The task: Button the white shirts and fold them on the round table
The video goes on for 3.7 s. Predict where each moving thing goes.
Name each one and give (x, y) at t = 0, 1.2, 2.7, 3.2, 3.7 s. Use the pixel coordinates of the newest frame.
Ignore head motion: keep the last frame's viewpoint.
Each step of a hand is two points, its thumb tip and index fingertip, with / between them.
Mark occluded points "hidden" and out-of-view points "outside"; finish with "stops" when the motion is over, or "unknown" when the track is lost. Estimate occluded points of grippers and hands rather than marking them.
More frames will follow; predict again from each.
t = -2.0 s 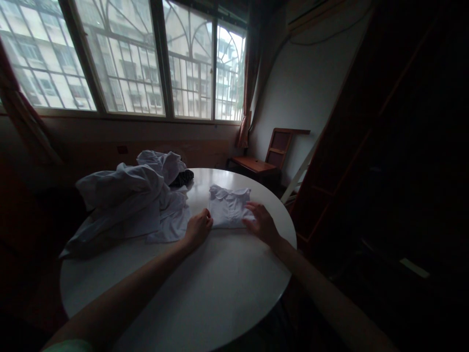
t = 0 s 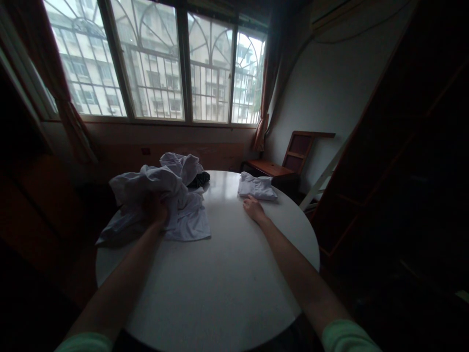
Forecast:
white long-sleeved shirt: (150, 200) (168, 227) stops
left hand: (165, 196)/(164, 193) (232, 235)/(237, 227) unknown
right hand: (244, 204)/(243, 202) (218, 213)/(219, 216) (217, 213)/(219, 217) (217, 213)/(219, 217) (220, 206)/(226, 212)

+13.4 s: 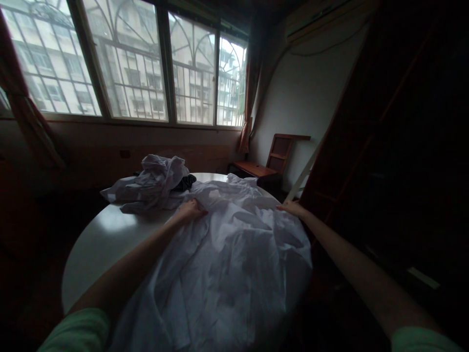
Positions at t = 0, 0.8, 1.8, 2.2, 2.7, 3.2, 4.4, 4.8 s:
white long-sleeved shirt: (227, 254) (220, 257) (239, 265) (211, 262) (211, 263) (220, 263) (220, 266) (218, 267)
left hand: (207, 212)/(199, 205) (210, 207)/(208, 205) (240, 217)/(239, 219) (197, 191)/(185, 197) (202, 196)/(198, 198) (226, 207)/(229, 202) (225, 215)/(230, 211) (219, 211)/(225, 206)
right hand: (277, 208)/(283, 209) (261, 187)/(264, 189) (301, 217)/(301, 217) (259, 211)/(270, 215) (257, 215)/(260, 218) (230, 194)/(230, 195) (223, 207)/(222, 205) (226, 210)/(223, 208)

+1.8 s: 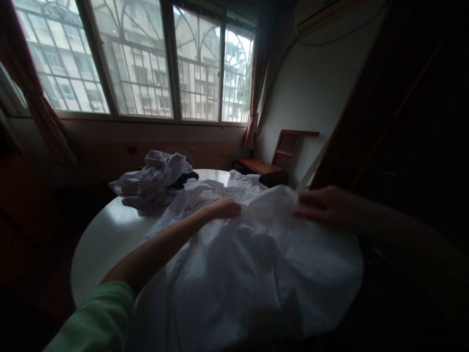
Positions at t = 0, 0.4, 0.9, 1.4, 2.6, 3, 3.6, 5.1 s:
white long-sleeved shirt: (234, 259) (208, 255) (208, 256) (217, 256) (217, 259) stops
left hand: (238, 213)/(238, 214) (197, 186)/(186, 192) (202, 191)/(198, 193) (225, 203)/(229, 198) (224, 211)/(230, 207) (219, 206)/(224, 202) (224, 205)/(223, 202) unknown
right hand: (296, 213)/(297, 214) (256, 207)/(268, 212) (256, 212)/(258, 214) (229, 190)/(229, 191) (222, 202)/(221, 201) (225, 206)/(223, 203) stops

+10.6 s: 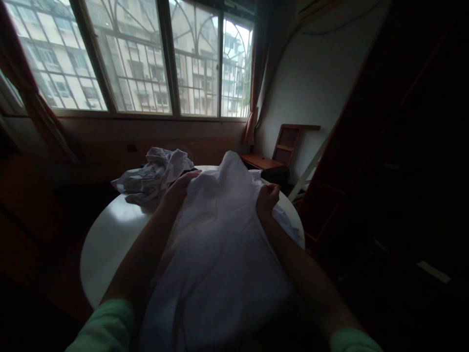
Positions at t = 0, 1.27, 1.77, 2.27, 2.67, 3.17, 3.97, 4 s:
white long-sleeved shirt: (218, 244) (214, 256) (213, 243) (213, 231) (217, 250) stops

